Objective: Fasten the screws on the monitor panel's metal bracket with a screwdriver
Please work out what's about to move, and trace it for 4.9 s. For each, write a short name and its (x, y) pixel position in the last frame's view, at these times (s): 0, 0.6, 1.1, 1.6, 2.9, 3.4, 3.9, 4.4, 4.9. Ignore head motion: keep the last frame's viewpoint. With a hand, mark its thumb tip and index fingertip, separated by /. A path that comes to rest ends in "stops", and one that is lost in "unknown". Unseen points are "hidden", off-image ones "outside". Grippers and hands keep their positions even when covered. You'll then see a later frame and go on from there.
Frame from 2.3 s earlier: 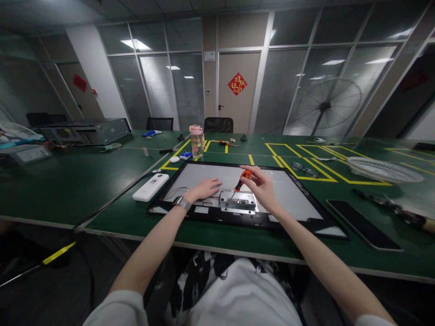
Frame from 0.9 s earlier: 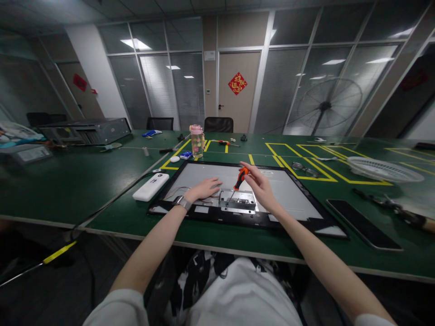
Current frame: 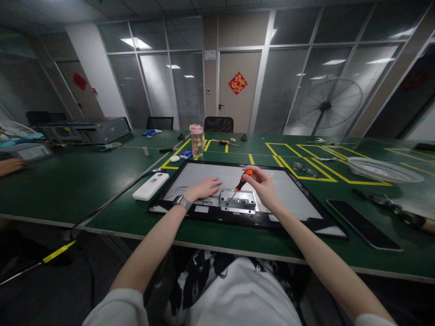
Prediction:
right hand: (244, 176)/(243, 171) (246, 175)/(242, 169) (249, 173)/(241, 167) (250, 172)/(243, 166) (249, 177)/(248, 173) (250, 171)/(244, 164) (246, 175)/(246, 169) (244, 176)/(242, 170) (238, 172)/(230, 169)

